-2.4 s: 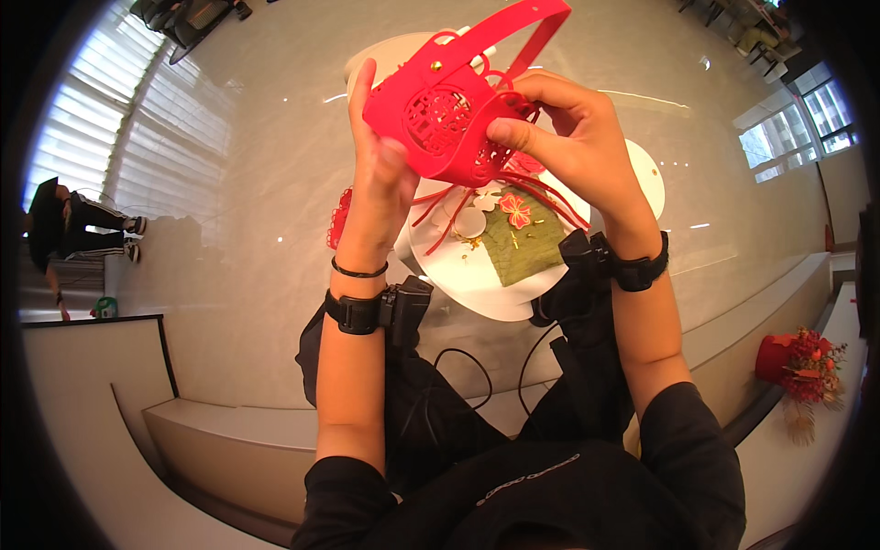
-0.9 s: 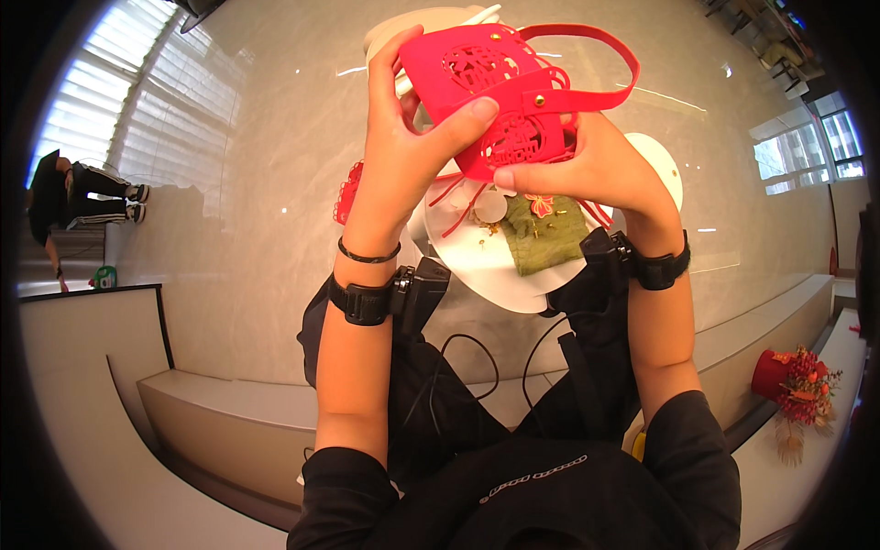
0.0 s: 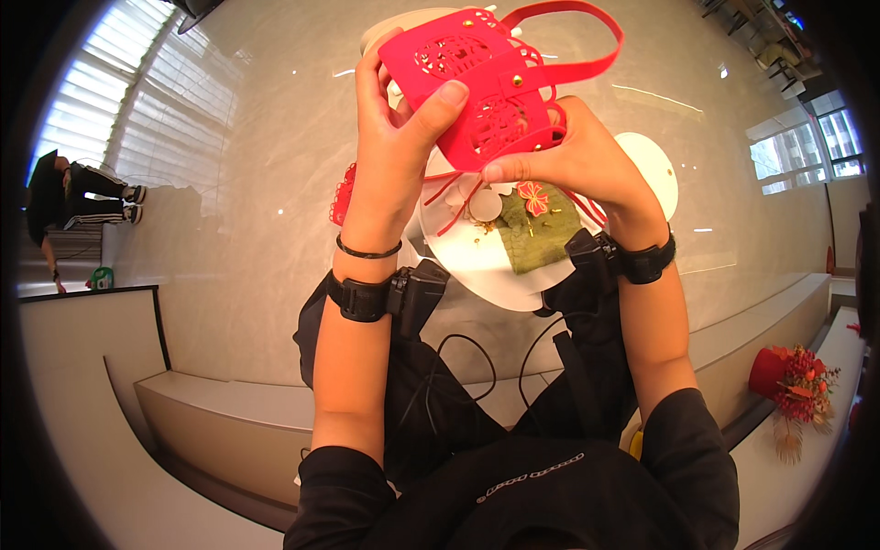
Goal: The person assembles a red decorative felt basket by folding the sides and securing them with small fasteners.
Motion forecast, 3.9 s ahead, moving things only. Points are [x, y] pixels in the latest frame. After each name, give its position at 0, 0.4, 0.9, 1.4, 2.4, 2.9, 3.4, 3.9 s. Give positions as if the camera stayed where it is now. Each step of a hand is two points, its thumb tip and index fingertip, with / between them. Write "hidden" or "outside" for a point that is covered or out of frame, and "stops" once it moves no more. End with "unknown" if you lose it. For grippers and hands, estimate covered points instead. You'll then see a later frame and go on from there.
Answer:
red felt basket with handle: [467, 88] [476, 87] [493, 82] [468, 82] [496, 124] [499, 140] [493, 152] [501, 150]
left hand: [461, 86]/[411, 40] [460, 100]/[414, 45] [499, 150]/[420, 40] [425, 87]/[435, 51] [484, 147]/[465, 129] [491, 151]/[465, 128] [489, 159]/[459, 139] [501, 148]/[464, 135]
right hand: [488, 178]/[478, 141] [487, 163]/[483, 130] [500, 147]/[496, 115] [517, 147]/[518, 94] [548, 117]/[543, 100] [531, 115]/[532, 93] [538, 140]/[539, 123] [545, 123]/[526, 85]

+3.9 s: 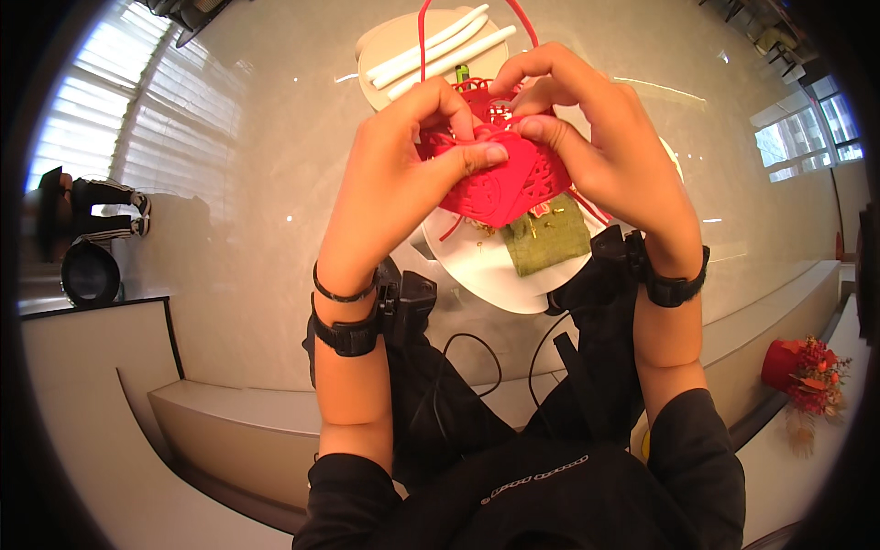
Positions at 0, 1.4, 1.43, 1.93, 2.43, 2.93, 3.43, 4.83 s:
red felt basket with handle: [495, 154] [482, 147] [479, 142] [364, 102] [383, 114] [420, 117] [442, 109] [450, 79]
left hand: [495, 152]/[456, 141] [487, 151]/[474, 124] [484, 148]/[472, 121] [354, 104]/[335, 92] [375, 110]/[357, 102] [414, 113]/[401, 103] [453, 121]/[441, 104] [459, 114]/[464, 88]
right hand: [538, 124]/[516, 86] [517, 140]/[501, 90] [514, 139]/[499, 90] [494, 241]/[484, 234] [494, 240]/[493, 234] [488, 140]/[486, 128] [480, 123]/[480, 111] [490, 117]/[503, 103]

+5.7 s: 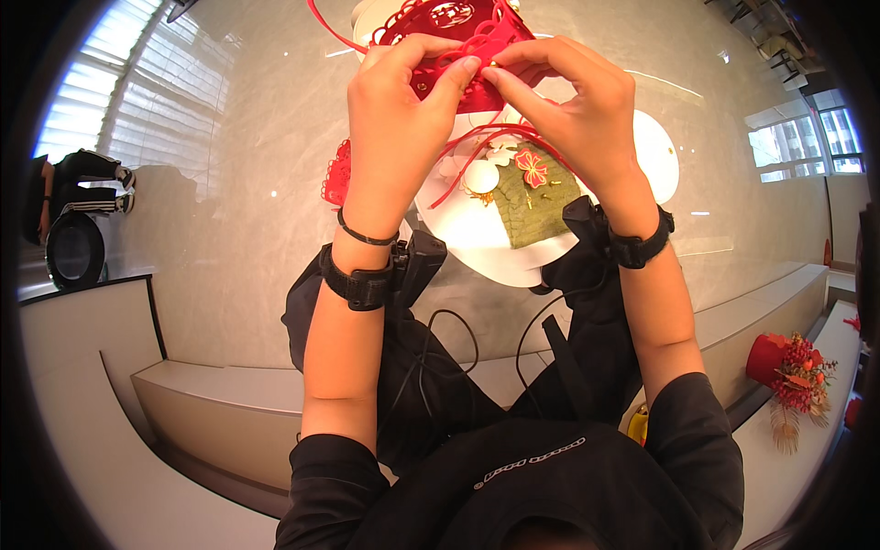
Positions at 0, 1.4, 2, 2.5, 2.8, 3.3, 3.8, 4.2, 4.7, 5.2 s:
red felt basket with handle: [454, 44] [450, 30] [446, 23] [452, 23] [456, 23] [474, 133] [488, 343] [515, 408] [484, 372] [617, 59]
left hand: [472, 65]/[456, 51] [470, 67]/[473, 50] [465, 66]/[473, 46] [470, 71]/[474, 49] [478, 85]/[475, 57] [488, 214]/[484, 201] [497, 407]/[504, 388] [535, 461]/[557, 454] [520, 432]/[540, 428] [641, 390]/[659, 366]
right hand: [497, 76]/[505, 57] [501, 70]/[510, 51] [504, 69]/[517, 57] [504, 73]/[518, 60] [511, 86]/[520, 71] [518, 227]/[543, 213] [536, 411]/[552, 400] [567, 446]/[582, 445] [558, 424]/[580, 421] [660, 263]/[732, 256]

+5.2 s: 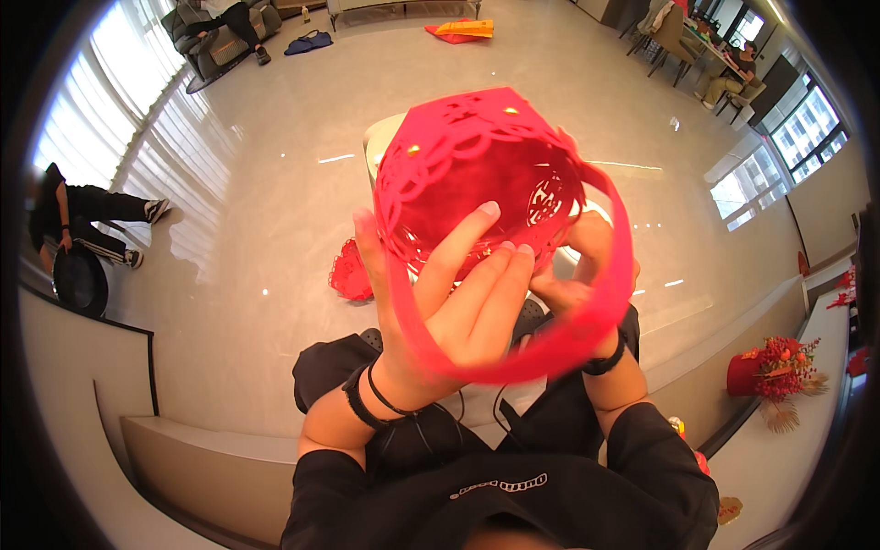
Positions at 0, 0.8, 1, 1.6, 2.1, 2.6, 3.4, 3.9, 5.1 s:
red felt basket with handle: [478, 181] [480, 169] [474, 167] [445, 181] [464, 190] [466, 191] [456, 186] [485, 228] [476, 210]
small gold fastener: hidden hidden hidden [506, 182] [496, 185] [487, 193] [484, 198] [493, 201] [506, 202]
left hand: [508, 276]/[506, 261] [517, 256]/[523, 239] [507, 247]/[519, 232] [443, 194]/[431, 177] [454, 191]/[443, 174] [443, 176]/[458, 181] [446, 194]/[445, 216] [430, 196]/[427, 196] [463, 198]/[477, 201]
right hand: [527, 252]/[543, 232] [536, 231]/[541, 216] [528, 231]/[539, 218] [501, 194]/[510, 175] [493, 200]/[500, 183] [485, 210]/[493, 189] [479, 209]/[485, 194] [489, 207]/[494, 198] [500, 207]/[505, 198]

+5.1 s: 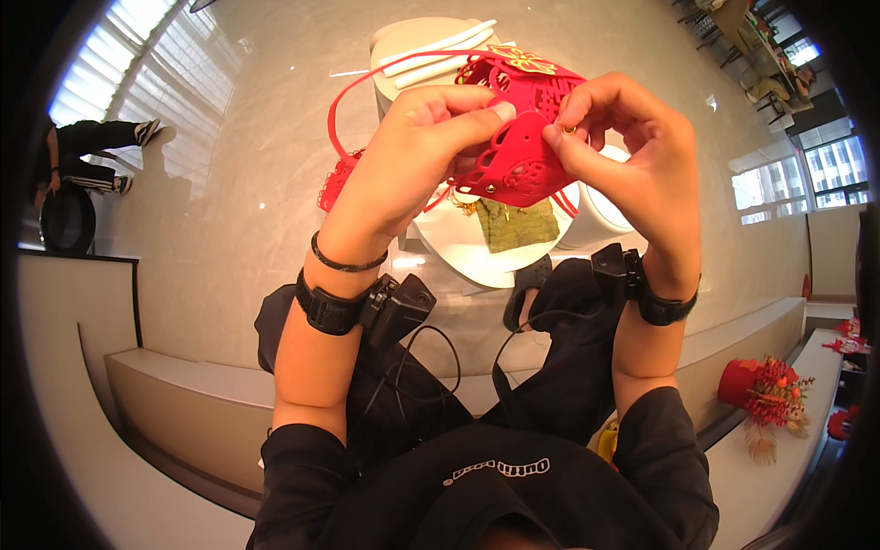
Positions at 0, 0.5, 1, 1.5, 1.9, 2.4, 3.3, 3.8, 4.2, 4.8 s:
red felt basket with handle: [520, 132] [520, 136] [518, 134] [519, 119] [518, 94] [514, 95] [517, 94] [516, 98] [517, 99] [512, 92]
small gold fastener: [568, 131] [565, 122] [559, 117] [553, 107] [560, 95] hidden hidden hidden hidden [556, 91]
left hand: [504, 112]/[521, 121] [485, 96]/[518, 109] [518, 125]/[528, 122] [523, 139]/[488, 56] [522, 131]/[498, 56] [519, 110]/[508, 46] [530, 116]/[521, 66] [537, 115]/[527, 63] [531, 115]/[529, 72] [528, 109]/[519, 64]
right hand: [559, 135]/[569, 124] [552, 126]/[563, 119] [549, 123]/[560, 112] [555, 120]/[557, 101] [558, 105]/[559, 93] [567, 109]/[562, 84] [560, 106]/[563, 90] [554, 105]/[558, 89] [556, 108]/[555, 82] [571, 104]/[563, 81]

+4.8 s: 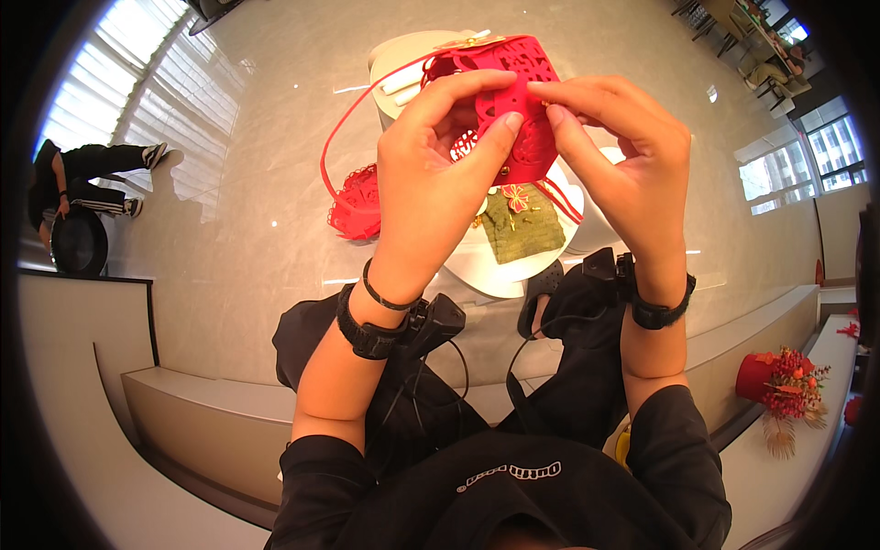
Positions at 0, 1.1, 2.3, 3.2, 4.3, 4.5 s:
red felt basket with handle: [500, 107] [487, 89] [504, 74] [539, 63] [537, 67] [540, 60]
left hand: [518, 123]/[506, 78] [515, 125]/[510, 88] [490, 146]/[512, 110] [543, 193]/[544, 168] [500, 164]/[528, 140] [508, 162]/[537, 137]
right hand: [560, 115]/[549, 92] [548, 127]/[552, 109] [546, 104]/[600, 9] [574, 144]/[563, 134] [589, 154]/[607, 136] [592, 151]/[612, 131]

